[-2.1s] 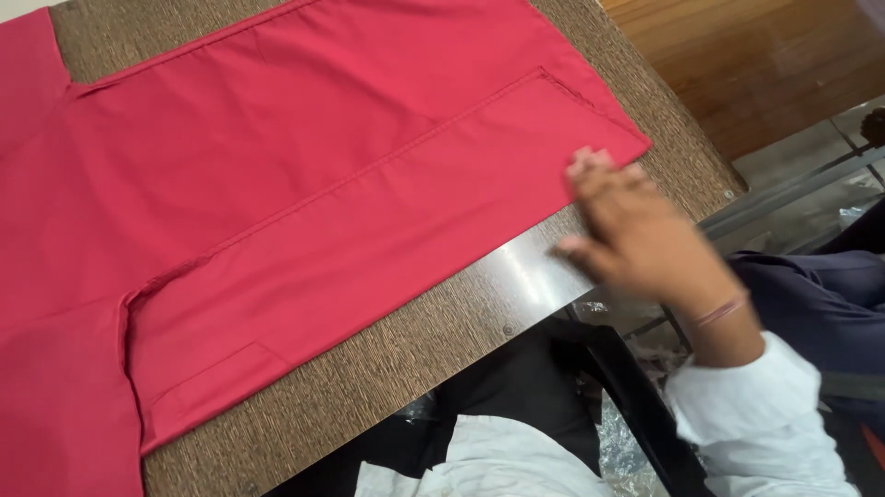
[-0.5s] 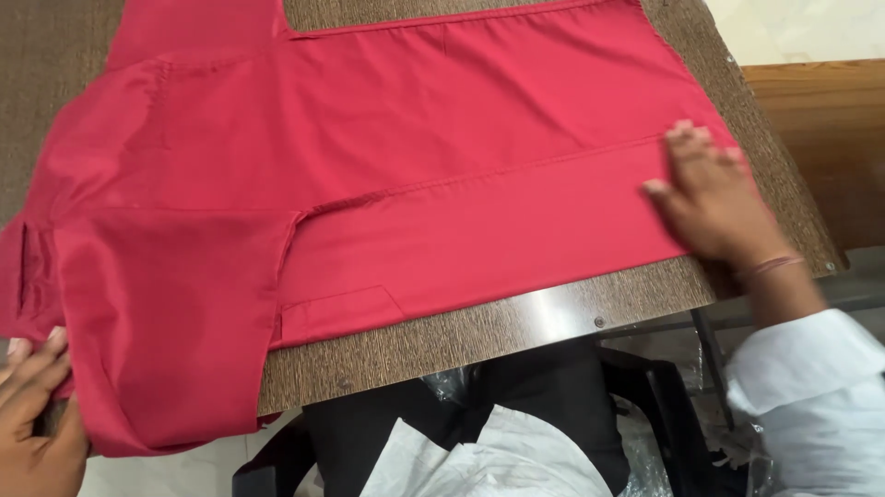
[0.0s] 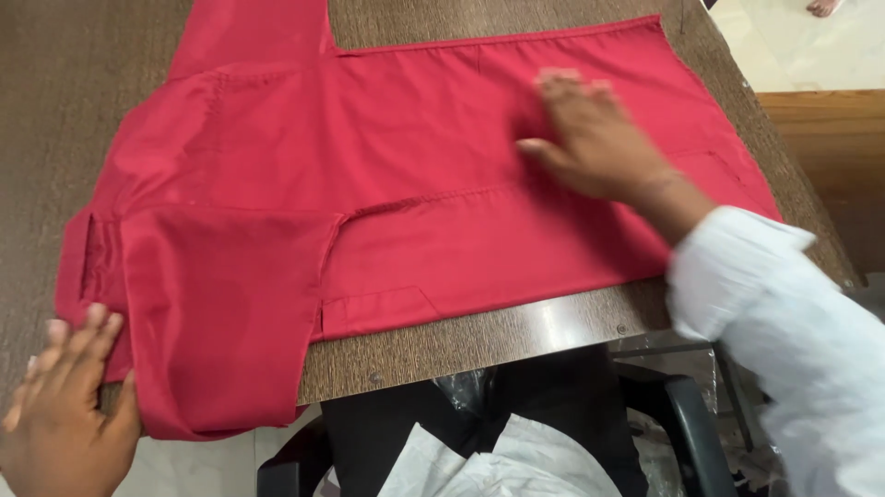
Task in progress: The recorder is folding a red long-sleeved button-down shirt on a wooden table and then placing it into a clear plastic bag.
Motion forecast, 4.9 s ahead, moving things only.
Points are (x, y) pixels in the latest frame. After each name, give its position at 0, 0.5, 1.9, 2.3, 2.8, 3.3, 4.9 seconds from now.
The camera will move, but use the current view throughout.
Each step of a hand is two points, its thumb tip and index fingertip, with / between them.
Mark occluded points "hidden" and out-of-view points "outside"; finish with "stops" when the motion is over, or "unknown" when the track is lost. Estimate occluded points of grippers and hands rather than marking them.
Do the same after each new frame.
left hand: (139, 374)/(114, 317) (135, 393)/(112, 332) (132, 375)/(106, 321) (136, 378)/(110, 324) (127, 375)/(106, 327) (129, 379)/(108, 334) outside/(259, 441)
right hand: (530, 142)/(550, 73) (489, 111)/(494, 65) (390, 127)/(396, 74) (599, 74)/(617, 35) (436, 126)/(449, 73) (546, 134)/(552, 86) (591, 168)/(587, 162)

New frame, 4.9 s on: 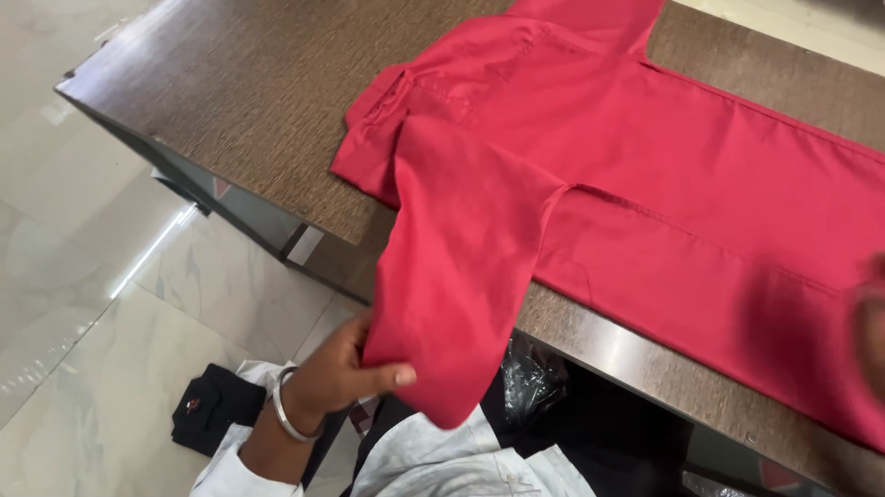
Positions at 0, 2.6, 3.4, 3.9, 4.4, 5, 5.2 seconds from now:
red long-sleeved button-down shirt: (650, 193) (643, 214) (625, 207) (640, 210) (658, 212) stops
left hand: (403, 363)/(417, 313) (484, 243)/(458, 192) (449, 254)/(408, 218) (354, 208)/(350, 167) (537, 211)/(548, 190) (567, 234)/(599, 174) (501, 202)/(523, 148)

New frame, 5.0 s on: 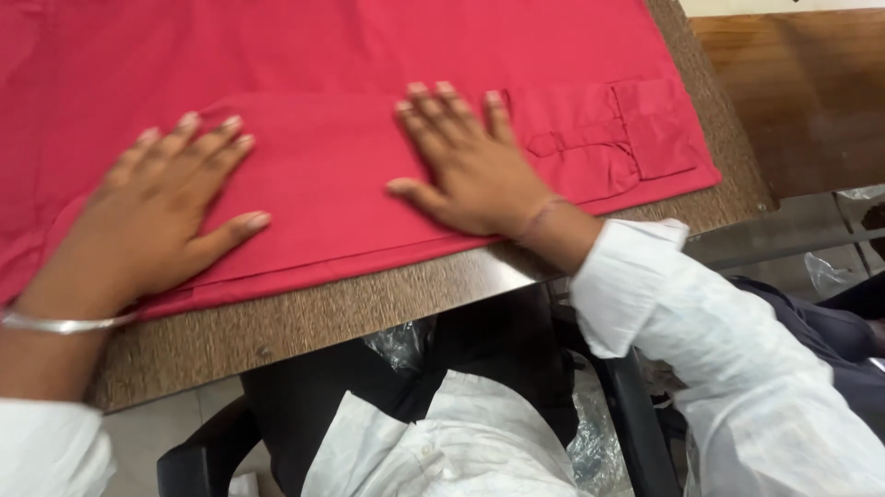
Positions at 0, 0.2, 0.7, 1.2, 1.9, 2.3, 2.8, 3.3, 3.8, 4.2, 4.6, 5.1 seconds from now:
red long-sleeved button-down shirt: (325, 131) (325, 131) (325, 131) (325, 131) (378, 137) (387, 146) (358, 85) (350, 133) (324, 150) (326, 141) stops
left hand: (261, 221)/(245, 137) (172, 239)/(148, 163) (114, 253)/(78, 177) (2, 175)/outside outside outside outside outside (49, 248)/(16, 235) (23, 162)/outside (39, 97)/outside (54, 136)/outside
right hand: (398, 182)/(412, 99) (534, 144)/(549, 78) (608, 130)/(620, 68) (668, 26)/outside outside outside outside unknown

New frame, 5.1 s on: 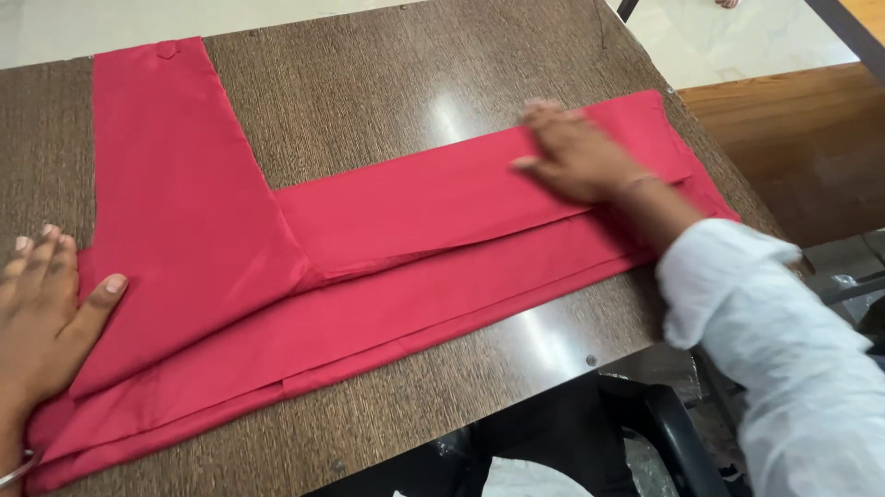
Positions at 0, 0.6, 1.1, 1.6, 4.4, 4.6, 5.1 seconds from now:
red long-sleeved button-down shirt: (366, 262) (368, 256) (373, 256) (331, 289) (387, 241) (403, 224) (399, 225)
left hand: (116, 281)/(58, 243) (82, 187)/(49, 185) (82, 129)/(60, 125) outside (119, 238)/(107, 201) (108, 232)/(117, 209) (72, 244)/(92, 228)
right hand: (515, 164)/(524, 109) (581, 133)/(597, 90) (580, 118)/(599, 78) (555, 129)/(566, 96) unknown

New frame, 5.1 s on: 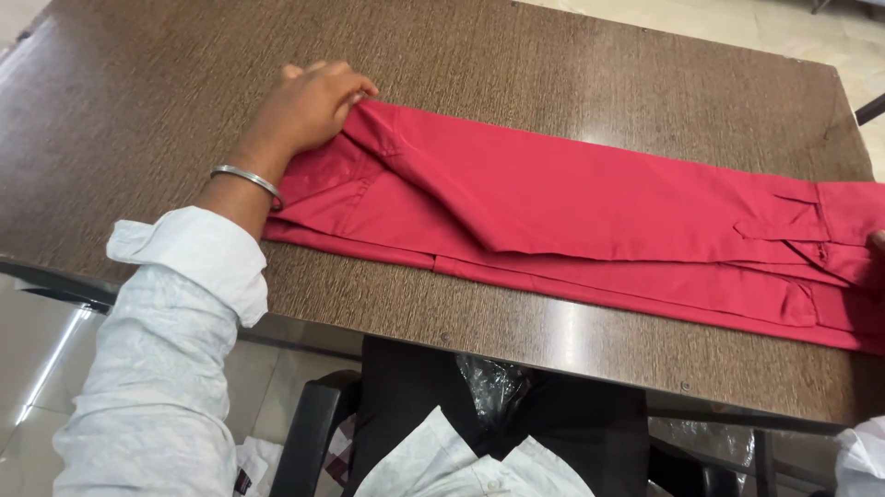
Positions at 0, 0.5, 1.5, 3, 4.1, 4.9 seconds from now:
red long-sleeved button-down shirt: (560, 214) (552, 205) (552, 205) (552, 205) (564, 195) (640, 201)
left hand: (353, 94)/(368, 90) (449, 151)/(463, 141) (384, 157)/(388, 101) unknown
right hand: (848, 243)/(847, 248) (664, 178)/(688, 144) (827, 229)/(859, 197) outside outside outside

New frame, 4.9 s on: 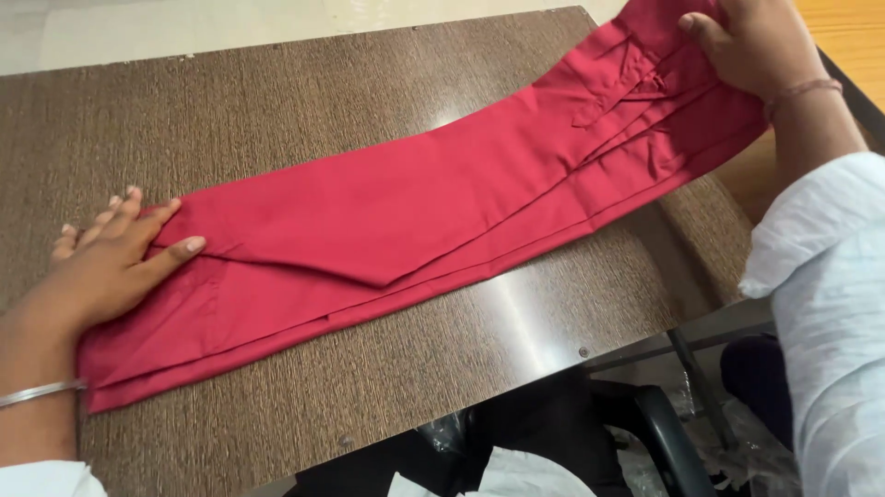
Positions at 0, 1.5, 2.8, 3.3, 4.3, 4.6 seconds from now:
red long-sleeved button-down shirt: (422, 214) (376, 221) (376, 221) (376, 221) (383, 173) (383, 153)
left hand: (193, 249)/(171, 201) (216, 242)/(194, 199) (292, 191)/(256, 147) (276, 193)/(232, 151) (279, 182)/(234, 138) (272, 178)/(223, 134)
right hand: (688, 22)/(713, 24) (454, 124)/(453, 93) (364, 155)/(382, 107) (521, 160)/(529, 111) (451, 150)/(476, 102) (445, 124)/(467, 78)

